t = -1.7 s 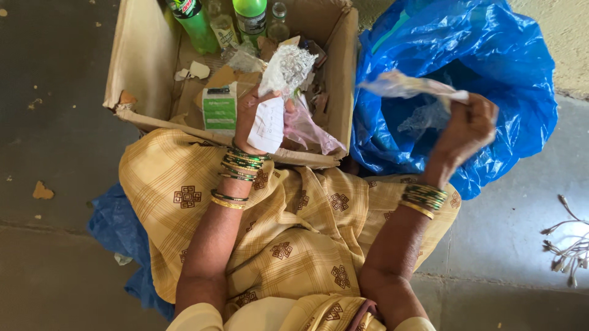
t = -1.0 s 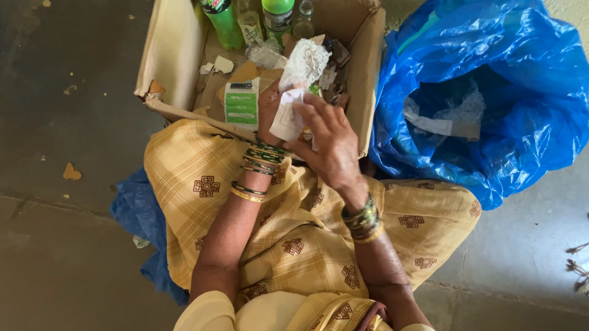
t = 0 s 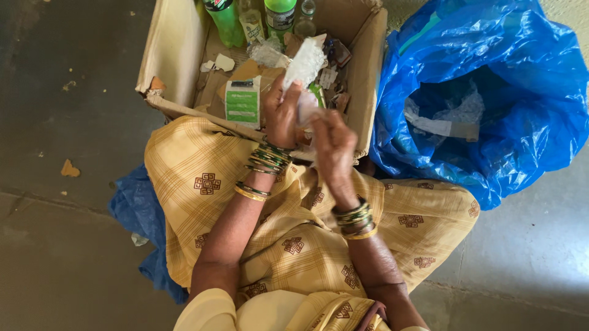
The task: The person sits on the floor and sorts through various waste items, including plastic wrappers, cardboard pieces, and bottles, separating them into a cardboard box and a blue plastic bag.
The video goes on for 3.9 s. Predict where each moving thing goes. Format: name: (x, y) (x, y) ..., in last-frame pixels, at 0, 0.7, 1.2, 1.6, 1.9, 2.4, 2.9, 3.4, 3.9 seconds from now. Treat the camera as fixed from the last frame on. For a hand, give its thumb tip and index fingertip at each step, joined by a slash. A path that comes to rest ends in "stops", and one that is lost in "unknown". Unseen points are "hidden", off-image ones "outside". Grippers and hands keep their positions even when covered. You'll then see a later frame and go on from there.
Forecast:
white paper slip: (310, 112) (420, 127) stops
pink plastic bag: hidden (322, 121) (337, 125) (478, 128) (485, 135) (453, 124) stops
crinkled silvery plastic wrapper: (305, 64) (305, 62) (291, 61) (295, 71) (303, 74) (348, 148) (419, 140) (468, 99) hidden
left hand: (294, 84)/(301, 82) (294, 81)/(299, 73) (287, 81)/(291, 74) (294, 86)/(295, 71) (300, 92)/(301, 71) (322, 141)/(339, 124) (326, 136)/(324, 98) (236, 84)/(227, 71) (244, 85)/(231, 72)
right hand: (318, 120)/(314, 113) (372, 119)/(383, 98) (386, 127)/(383, 118) (521, 148)/(524, 133) (511, 129)/(516, 115) (357, 153)/(366, 119) (452, 136)/(439, 129) (481, 114)/(506, 88) (310, 51)/(324, 39)

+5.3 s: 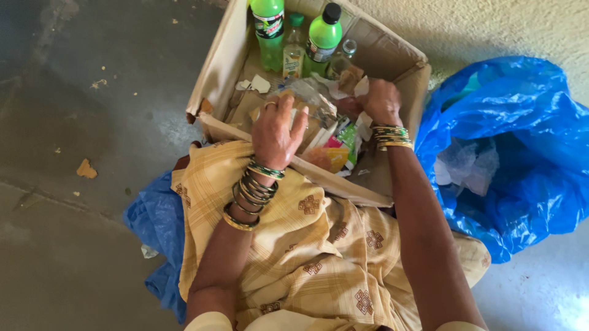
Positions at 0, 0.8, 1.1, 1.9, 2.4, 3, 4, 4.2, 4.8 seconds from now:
small white paper scrap: hidden hidden hidden (400, 141) (475, 168) stops
white and yellow medicine carton piece: hidden hidden hidden hidden hidden hidden (383, 152) (382, 150) (459, 161)
pale cardboard piece: hidden hidden hidden (378, 140) (378, 145) (377, 150) (374, 170) stops
white-backed torn cardboard scrap: hidden hidden hidden (342, 161) (342, 166) (344, 172) stops
folded brown cardboard piece: hidden hidden (345, 108) (354, 114) (361, 118) (367, 125) (371, 128) stops
red bubble wrap piece: hidden (365, 99) (339, 98) (352, 102) (358, 107) (366, 115) stops
clear plastic bag with printed label: hidden (336, 105) (315, 95) (330, 100) (336, 98) (344, 104) stops
left hand: (305, 110)/(292, 97) (375, 142)/(364, 118) (352, 126)/(351, 115) (361, 138)/(359, 103) (364, 146)/(365, 117) (369, 156)/(371, 122) (370, 155)/(377, 126) stops
right hand: (353, 101)/(368, 95) (372, 138)/(380, 122) (350, 163)/(358, 134) (407, 159)/(413, 150) (432, 167)/(445, 154) (380, 161)/(395, 141) (488, 171)/(503, 173) (453, 164)/(457, 163) (465, 171)/(471, 166)

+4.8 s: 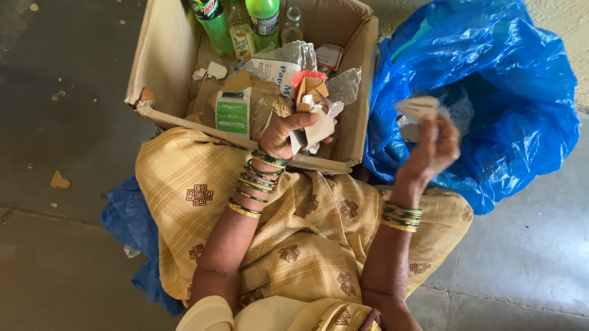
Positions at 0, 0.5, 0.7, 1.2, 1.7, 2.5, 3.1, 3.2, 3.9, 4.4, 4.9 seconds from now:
white and yellow medicine carton piece: (417, 109) (410, 129) stops
pale cardboard piece: (318, 130) (323, 135) (324, 136) (318, 126) (314, 140) (372, 124) (418, 110) (418, 110) (418, 110) (418, 110) hidden
torn brown cardboard scrap: hidden hidden hidden hidden (311, 108) (309, 110) (312, 113) (314, 110) (346, 100) (354, 99) (443, 115)
folded brown cardboard piece: (312, 91) (316, 95) (316, 94) (293, 82) (289, 82) (288, 84) (297, 84) (292, 83) (285, 81) (290, 82) (287, 86)
red bubble wrap piece: (307, 77) (312, 83) (311, 81) (284, 69) (279, 70) (277, 70) (287, 72) (284, 71) (297, 102) (303, 102) (299, 105)
clear plastic bag with printed label: (281, 70) (287, 72) (284, 69) (261, 68) (256, 70) (255, 69) (264, 70) (258, 68) (256, 67) (259, 65) (263, 68)
corrugated cardboard scrap: (283, 108) (285, 113) (284, 109) (267, 103) (263, 106) (260, 108) (268, 109) (264, 107) (257, 107) stops
left hand: (313, 118)/(322, 92) (318, 126)/(323, 91) (314, 124)/(320, 90) (300, 105)/(296, 67) (299, 105)/(293, 66) (292, 111)/(301, 74) (300, 113)/(304, 78) (299, 111)/(303, 79) (289, 108)/(292, 67) stops
right hand: (426, 118)/(432, 111) (356, 101)/(355, 102) (360, 96)/(359, 106) (321, 132)/(339, 106) (307, 140)/(322, 118) (384, 120)/(394, 104) (322, 122)/(324, 118) (331, 123)/(330, 118) (365, 116)/(363, 114) (370, 114)/(371, 108) (445, 132)/(457, 124)

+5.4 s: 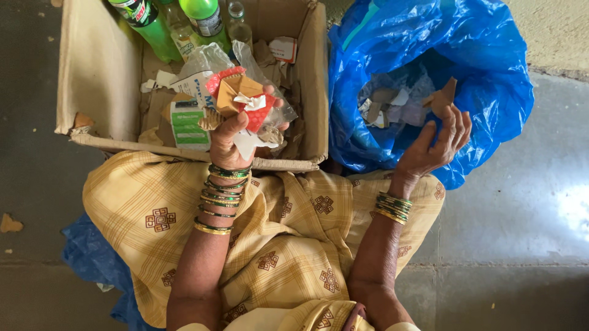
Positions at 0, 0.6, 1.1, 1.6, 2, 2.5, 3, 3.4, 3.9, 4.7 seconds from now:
torn brown cardboard scrap: (442, 98) (369, 112) stops
white-backed torn cardboard scrap: (248, 143) (246, 147) (242, 149) (243, 143) (252, 149) (267, 148) (355, 114) (387, 117) (379, 122) (379, 122)
folded brown cardboard piece: (237, 93) (242, 92) (243, 93) (235, 89) (235, 90) (229, 90) (232, 91) (236, 90) (236, 92) (252, 100)
red bubble wrap piece: (255, 110) (242, 119) (234, 119) (231, 116) (230, 119) (229, 117) (241, 114) (254, 111) (239, 118) (242, 128)
clear plastic bag with printed label: (204, 77) (213, 76) (209, 78) (204, 75) (203, 77) (196, 79) (200, 76) (205, 75) (204, 80) (225, 79)
corrugated cardboard scrap: (210, 120) (216, 118) (216, 116) (211, 113) (213, 115) (206, 115) (206, 118) (209, 118) (211, 119) (227, 119)
left hand: (242, 115)/(243, 72) (252, 120)/(252, 75) (250, 122)/(256, 77) (243, 113)/(246, 72) (244, 112)/(241, 71) (235, 109)/(242, 76) (239, 114)/(235, 72) (242, 114)/(241, 73) (242, 118)/(243, 74) (262, 128)/(262, 89)
right hand: (430, 124)/(443, 108) (299, 124)/(301, 106) (335, 99)/(340, 96) (285, 145)/(291, 135) (280, 143)/(275, 132) (291, 144)/(289, 134) (354, 123)/(362, 127) (402, 128)/(405, 119) (314, 126)/(318, 120) (274, 110)/(280, 99)

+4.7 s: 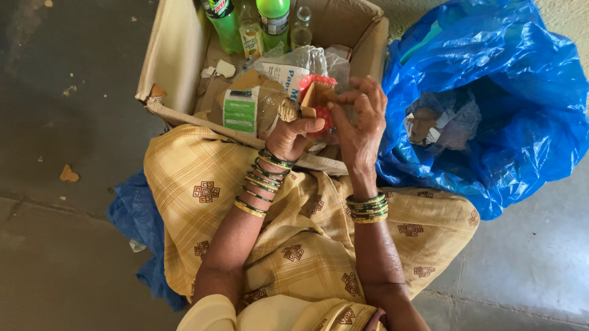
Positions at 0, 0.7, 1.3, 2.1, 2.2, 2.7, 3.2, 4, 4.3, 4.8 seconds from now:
folded brown cardboard piece: (318, 96) (442, 96) (422, 127) (422, 127) (422, 127) (422, 127) (422, 127) hidden hidden hidden
red bubble wrap piece: (319, 115) (316, 100) (324, 106) (450, 119) stops
clear plastic bag with printed label: (294, 74) (290, 74) (299, 74) (311, 83) (315, 84) (315, 91) (317, 91) (350, 92) (436, 109) (440, 121)
corrugated cardboard scrap: (288, 110) (288, 108) (295, 113) (298, 111) (301, 111) (298, 109) (300, 109) (301, 107) (301, 108) (306, 109)
small yellow wrapper: hidden hidden hidden (332, 119) (333, 121) (331, 121) (326, 127) (318, 122) stops
left hand: (320, 123)/(324, 89) (318, 116)/(325, 85) (327, 126)/(329, 93) (330, 126)/(333, 105) (331, 126)/(333, 105) (329, 121)/(328, 109) (329, 121)/(329, 105) (329, 113)/(323, 103) (331, 116)/(323, 104) (336, 118)/(329, 106)
right hand: (334, 109)/(342, 99) (450, 118)/(454, 118) (336, 111)/(343, 103) (396, 113)/(399, 108) (364, 112)/(367, 109) (363, 116)/(361, 110) (356, 117)/(370, 108) (395, 122)/(394, 118) (472, 143)/(474, 136) (432, 138)/(446, 120)

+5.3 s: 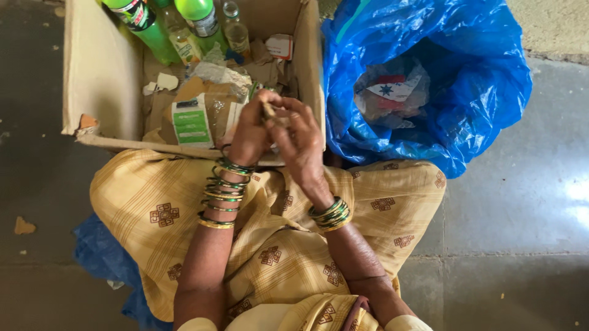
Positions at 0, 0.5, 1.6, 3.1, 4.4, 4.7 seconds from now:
corrugated cardboard scrap: (269, 110) (373, 85) hidden hidden hidden hidden
left hand: (285, 121)/(282, 105) (239, 88)/(261, 88) (141, 60)/(161, 62) (173, 65)/(166, 61) (120, 68)/(126, 61) (140, 67)/(132, 60)
right hand: (277, 122)/(277, 116) (387, 96)/(386, 88) (384, 79)/(403, 63) (267, 59)/(270, 54) (287, 75)/(289, 69) (286, 74)/(284, 54)

